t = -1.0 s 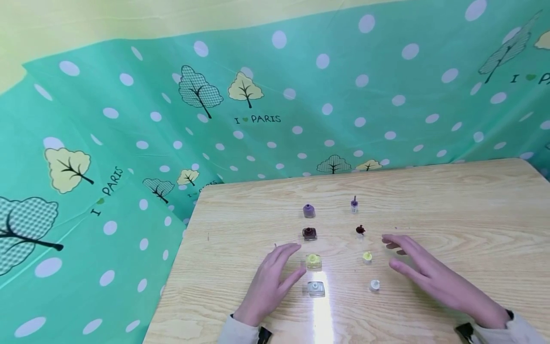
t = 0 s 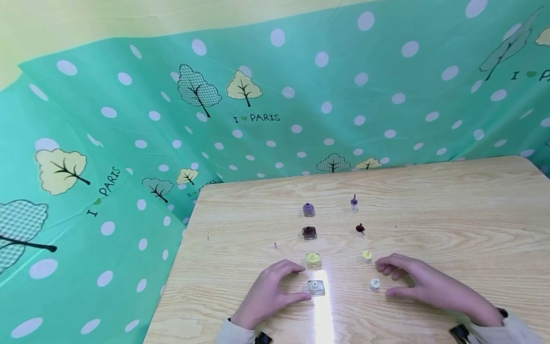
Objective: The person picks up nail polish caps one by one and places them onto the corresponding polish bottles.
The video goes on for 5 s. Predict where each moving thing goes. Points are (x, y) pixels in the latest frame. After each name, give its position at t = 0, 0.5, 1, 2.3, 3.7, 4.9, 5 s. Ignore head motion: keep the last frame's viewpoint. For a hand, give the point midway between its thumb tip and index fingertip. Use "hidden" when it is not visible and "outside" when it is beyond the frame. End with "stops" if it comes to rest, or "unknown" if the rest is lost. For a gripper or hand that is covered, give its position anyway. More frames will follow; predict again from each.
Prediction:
clear white nail polish bottle: (316, 288) (316, 288) (316, 287) (315, 284) (314, 274) (322, 272) (322, 272)
white cap with white brush: (375, 284) (375, 284) (375, 283) (375, 278) (376, 260) (357, 264) (356, 265)
left hand: (306, 286) (306, 290) (310, 291) (310, 289) (310, 279) (321, 277) (321, 276)
right hand: (379, 281) (373, 287) (370, 289) (369, 286) (376, 266) (357, 270) (355, 271)

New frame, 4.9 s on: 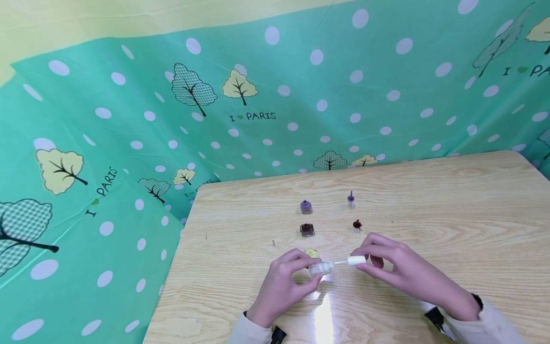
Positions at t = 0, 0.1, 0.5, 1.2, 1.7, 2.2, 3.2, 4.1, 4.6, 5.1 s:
clear white nail polish bottle: (320, 269) (321, 268) (321, 269) (324, 270) stops
white cap with white brush: (355, 260) (353, 261) (350, 263) (348, 263) (345, 267) stops
left hand: (319, 274) (320, 273) (321, 273) (324, 274) (327, 275) stops
right hand: (355, 266) (353, 266) (348, 269) stops

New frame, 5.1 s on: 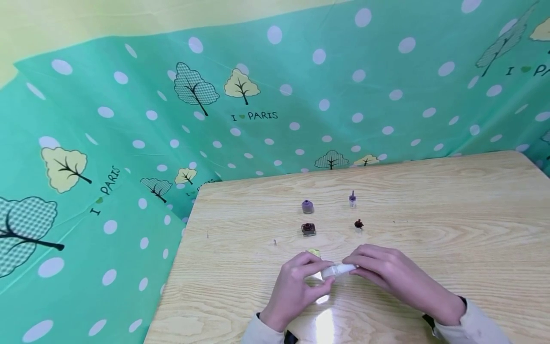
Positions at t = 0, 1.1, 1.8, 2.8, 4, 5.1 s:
clear white nail polish bottle: (329, 272) (332, 274) (332, 271) (331, 271) (322, 278) (318, 283)
white cap with white brush: (346, 268) (347, 270) (345, 267) (346, 266) (324, 272) (316, 276)
left hand: (332, 275) (334, 275) (335, 273) (334, 273) (318, 281) (309, 284)
right hand: (347, 271) (349, 276) (352, 274) (346, 270) (374, 271) (378, 264)

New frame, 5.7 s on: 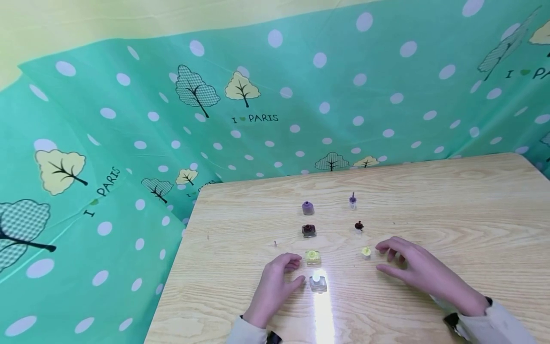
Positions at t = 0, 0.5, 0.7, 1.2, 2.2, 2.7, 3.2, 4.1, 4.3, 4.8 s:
white cap with yellow brush: (366, 252) (366, 252) (366, 252) (365, 253) (366, 252) (367, 250) (365, 251) (359, 249) (356, 252) (349, 252)
left hand: (300, 272) (304, 266) (305, 264) (308, 260) (310, 261) (309, 260) (307, 258) (310, 256) (311, 257) (314, 258)
right hand: (374, 260) (368, 257) (365, 258) (360, 258) (360, 260) (362, 255) (362, 257) (355, 256) (353, 261) (344, 259)

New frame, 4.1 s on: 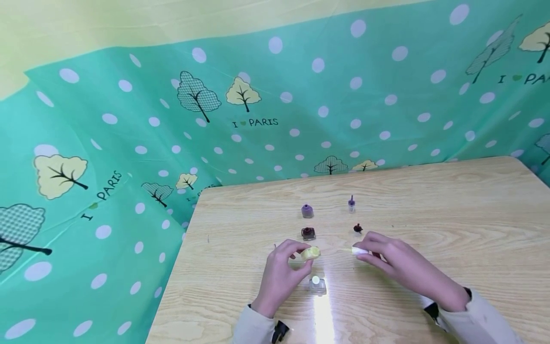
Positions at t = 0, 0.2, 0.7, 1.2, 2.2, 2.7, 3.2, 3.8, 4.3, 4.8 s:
yellow nail polish bottle: (310, 253) (312, 254) (314, 256) (318, 258) (321, 258) stops
white cap with yellow brush: (358, 250) (355, 253) (348, 253) (345, 255) (339, 256) (339, 255) stops
left hand: (310, 258) (311, 259) (314, 259) (318, 261) (323, 261) (323, 261) stops
right hand: (354, 258) (352, 263) (344, 260) (340, 263) (333, 260) (334, 260) (335, 256) (336, 254) stops

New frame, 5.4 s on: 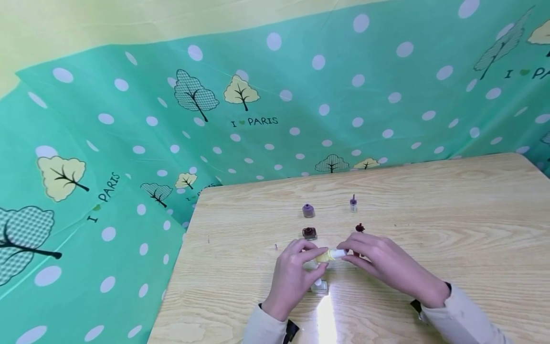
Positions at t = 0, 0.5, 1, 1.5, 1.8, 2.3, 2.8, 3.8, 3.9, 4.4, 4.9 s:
white cap with yellow brush: (339, 253) (340, 252) (339, 254) (338, 254) (337, 253) (335, 253) (334, 253) (323, 251) (322, 251) (318, 254) (315, 256)
left hand: (325, 260) (327, 260) (327, 261) (324, 260) (325, 259) (325, 259) (324, 257) (316, 259) (316, 260) (313, 264) (313, 265)
right hand: (340, 258) (340, 256) (341, 260) (338, 258) (337, 257) (337, 259) (335, 259) (344, 255) (346, 255) (354, 254) (357, 251)

